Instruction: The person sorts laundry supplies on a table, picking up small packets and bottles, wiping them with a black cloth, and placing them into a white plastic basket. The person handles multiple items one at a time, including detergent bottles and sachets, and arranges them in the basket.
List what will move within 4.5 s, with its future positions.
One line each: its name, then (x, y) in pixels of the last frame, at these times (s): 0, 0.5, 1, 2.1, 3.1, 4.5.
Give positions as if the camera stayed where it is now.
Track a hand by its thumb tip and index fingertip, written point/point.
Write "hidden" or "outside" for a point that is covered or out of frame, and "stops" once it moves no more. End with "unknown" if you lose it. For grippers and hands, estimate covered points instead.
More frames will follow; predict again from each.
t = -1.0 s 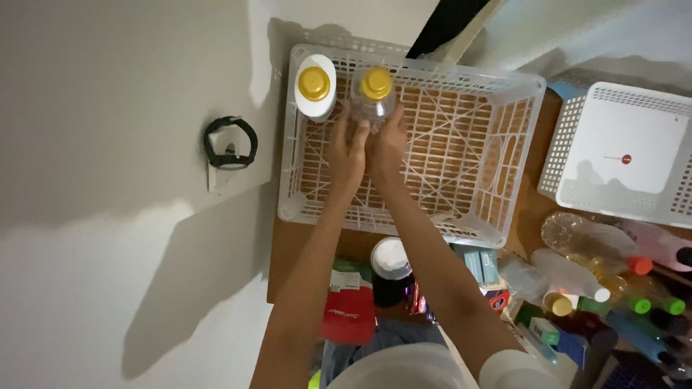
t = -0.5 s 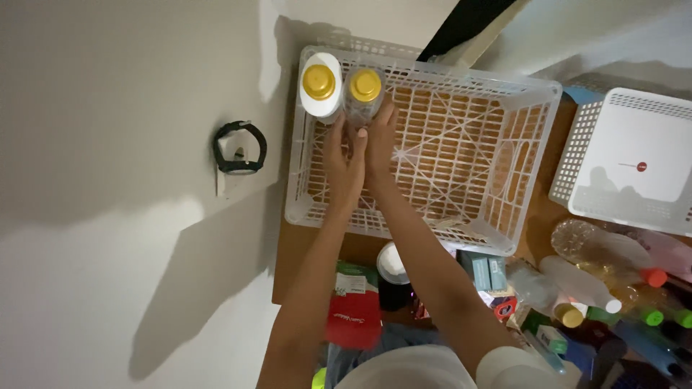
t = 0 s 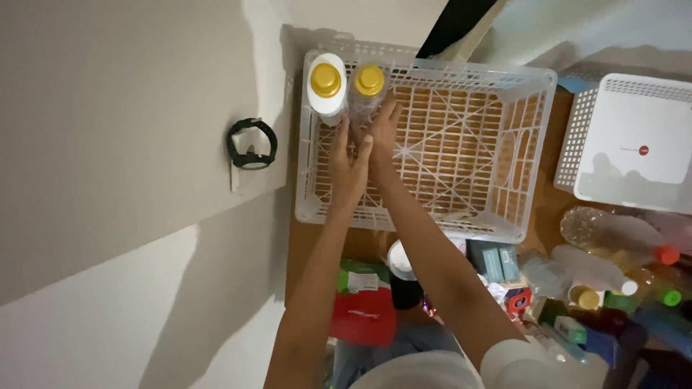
clear bottle with yellow cap: (368, 93) (345, 99) stops
large clear bottle with orange cap: (614, 234) (614, 234) (614, 234) (661, 252) (446, 388) (386, 383)
black cloth: (405, 293) (405, 293) (405, 293) (405, 293) (405, 293) outside
left hand: (370, 136)/(345, 113) (360, 167)/(340, 134) (428, 256)/(423, 217) (613, 244)/(617, 220) outside/(432, 378) outside/(362, 372)
right hand: (351, 120)/(390, 90) (346, 133)/(394, 100) (443, 270)/(453, 261) (652, 256)/(671, 241) outside outside

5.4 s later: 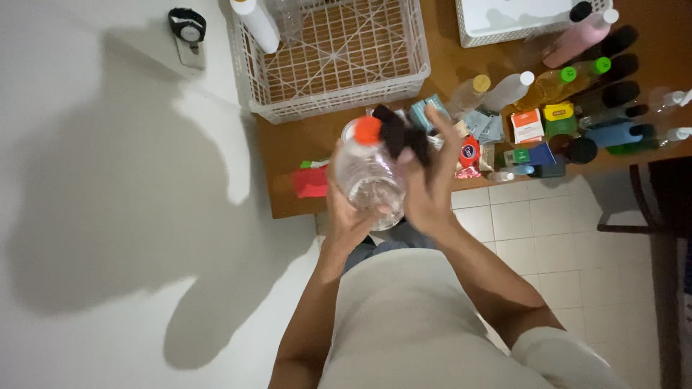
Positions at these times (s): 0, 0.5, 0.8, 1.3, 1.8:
large clear bottle with orange cap: (370, 175) (342, 173) (356, 163) (387, 197) (348, 162)
black cloth: (402, 136) (380, 202) (397, 170) (406, 137) (381, 186)
left hand: (393, 205)/(339, 145) (375, 202)/(296, 162) (384, 197)/(317, 146) (373, 212)/(367, 163) (360, 184)/(335, 149)
right hand: (408, 156)/(429, 124) (397, 183)/(381, 179) (398, 193)/(404, 176) (374, 149)/(375, 126) (368, 202)/(381, 153)

